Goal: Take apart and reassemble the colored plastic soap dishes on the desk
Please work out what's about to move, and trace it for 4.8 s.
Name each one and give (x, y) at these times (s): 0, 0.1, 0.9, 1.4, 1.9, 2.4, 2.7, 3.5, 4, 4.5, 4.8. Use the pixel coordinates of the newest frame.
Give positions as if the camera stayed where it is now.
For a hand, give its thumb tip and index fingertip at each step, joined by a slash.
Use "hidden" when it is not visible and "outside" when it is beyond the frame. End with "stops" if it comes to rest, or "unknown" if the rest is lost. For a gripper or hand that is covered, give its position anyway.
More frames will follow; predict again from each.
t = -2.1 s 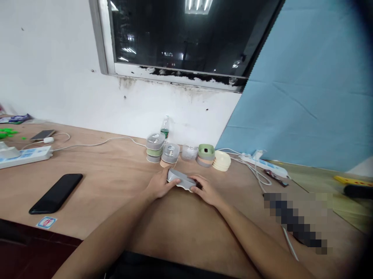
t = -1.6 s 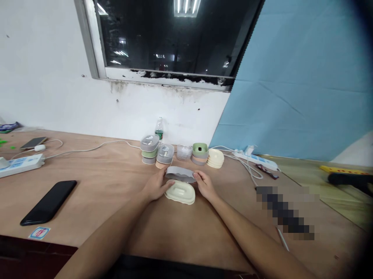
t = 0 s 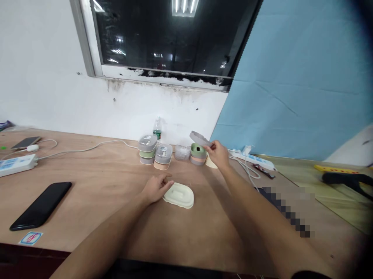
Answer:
cream soap dish base: (179, 195) (179, 195) (180, 195) (177, 182) (200, 165) (214, 154) stops
gray soap dish insert: (164, 153) (164, 153) (164, 153) (164, 153) (164, 153) (164, 153) (164, 153) (165, 155) (175, 172) (176, 179) (175, 182)
clear soap dish lid: (164, 150) (164, 150) (164, 150) (164, 150) (164, 150) (164, 150) (164, 150) (166, 151) (175, 169) (176, 176) (174, 177)
left hand: (172, 181)/(172, 176) (172, 181)/(172, 177) (177, 206)/(177, 180) (174, 186)/(170, 171) (173, 184)/(171, 172) (174, 186)/(173, 177) (174, 186)/(173, 177) (169, 164)/(161, 153) (173, 182)/(171, 167) stops
right hand: (203, 145)/(209, 147) (200, 142)/(207, 144) (196, 154)/(197, 151) (189, 190)/(185, 177) unknown

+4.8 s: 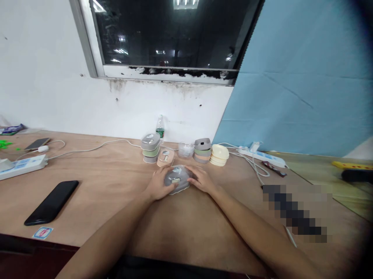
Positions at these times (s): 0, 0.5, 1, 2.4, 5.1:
gray soap dish insert: (178, 181) (176, 181) (177, 182) (177, 179) (176, 170)
clear soap dish lid: (177, 176) (173, 168) (184, 141) (184, 148) (186, 148)
left hand: (177, 183)/(175, 168) (162, 163)/(160, 160) (172, 175)/(169, 165) (179, 191)/(174, 170) (168, 166)/(173, 175)
right hand: (187, 179)/(184, 166) (188, 171)/(182, 168) (185, 143)/(185, 140) (183, 148)/(185, 146) unknown

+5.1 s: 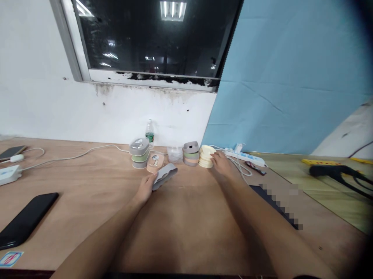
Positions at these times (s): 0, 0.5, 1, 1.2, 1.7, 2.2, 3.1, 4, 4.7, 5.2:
gray soap dish insert: (165, 175) (165, 175) (165, 169) (172, 153) (190, 144) stops
orange soap dish insert: (155, 162) (155, 162) (155, 162) (155, 162) (156, 159) (156, 172) (162, 170) (153, 166) (158, 169) (160, 168)
cream soap dish base: hidden hidden hidden hidden hidden hidden (160, 179) (205, 142) (208, 151) (206, 150)
clear soap dish lid: (156, 159) (156, 159) (156, 159) (156, 159) (156, 157) (156, 169) (158, 168) (149, 164) (154, 166) hidden
left hand: (157, 172)/(162, 180) (157, 170)/(164, 175) (153, 171)/(167, 169) (157, 174)/(162, 166) (163, 177)/(163, 164) (162, 184)/(157, 169) (158, 172)/(156, 167) (151, 169)/(151, 162) (155, 171)/(155, 163) unknown

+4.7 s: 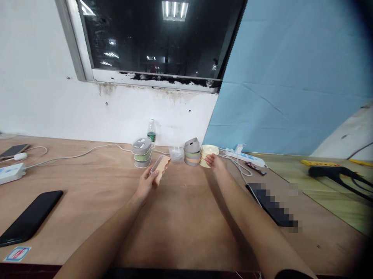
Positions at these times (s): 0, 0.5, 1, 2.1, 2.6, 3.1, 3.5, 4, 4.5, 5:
orange soap dish insert: (161, 168) (162, 168) (164, 168) (217, 144) (211, 149) (196, 129) (208, 137) (190, 140) stops
clear soap dish lid: (157, 165) hidden hidden (163, 157) (177, 151) stops
right hand: (211, 155)/(210, 156) (210, 159)/(209, 161) (162, 186)/(162, 188) (216, 158)/(213, 154) (211, 165)/(207, 161) (200, 139)/(195, 136) (210, 143)/(205, 141) (189, 146)/(189, 147) (189, 146)/(188, 145) (180, 179)/(176, 178)

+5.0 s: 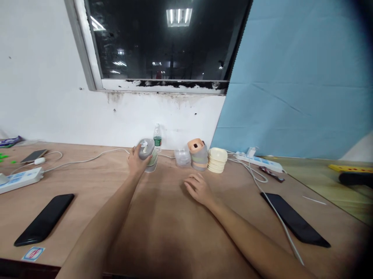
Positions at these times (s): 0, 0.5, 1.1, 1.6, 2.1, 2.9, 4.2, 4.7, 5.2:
gray soap dish insert: (146, 149) (176, 189) (173, 187) (172, 188) (173, 187) (169, 172) (190, 184) (196, 177) (198, 175)
clear soap dish lid: (146, 146) (176, 185) (190, 169) (181, 151) stops
cream soap dish base: hidden (179, 199) (176, 197) (176, 197) (175, 196) (172, 181) (225, 179) (228, 142) (218, 154)
left hand: (151, 156)/(142, 145) (175, 204)/(174, 180) (173, 200)/(162, 171) (172, 201)/(166, 175) (172, 199)/(165, 173) (159, 175)/(162, 180) (185, 197)/(191, 184) (188, 185)/(189, 176) (190, 183)/(189, 174)
right hand: (186, 186)/(182, 184) (184, 185)/(183, 174) (194, 168)/(195, 158) (183, 151)/(175, 145) (180, 155)/(177, 149) (184, 180)/(185, 179) (240, 169)/(236, 167) (228, 148)/(228, 140) (217, 157)/(215, 151)

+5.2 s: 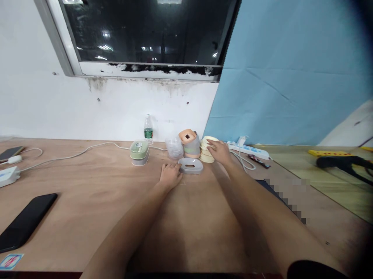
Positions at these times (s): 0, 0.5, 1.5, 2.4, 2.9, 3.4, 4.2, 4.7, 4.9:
green soap dish with cream base: (139, 150) (139, 150) (144, 166) (160, 188) stops
clear soap dish lid: (139, 146) (139, 146) (144, 163) (160, 182) (154, 149) (163, 146) (175, 143) stops
left hand: (182, 174)/(181, 165) (166, 167)/(166, 159) (141, 178)/(136, 168) (156, 193)/(158, 178) (139, 143)/(145, 144) unknown
right hand: (209, 147)/(207, 140) (209, 158)/(207, 154) (178, 182)/(174, 181) (172, 187)/(168, 174) (171, 188)/(166, 177) (174, 187)/(169, 181) (174, 187)/(170, 183) (170, 192)/(166, 181) (169, 195)/(166, 182)

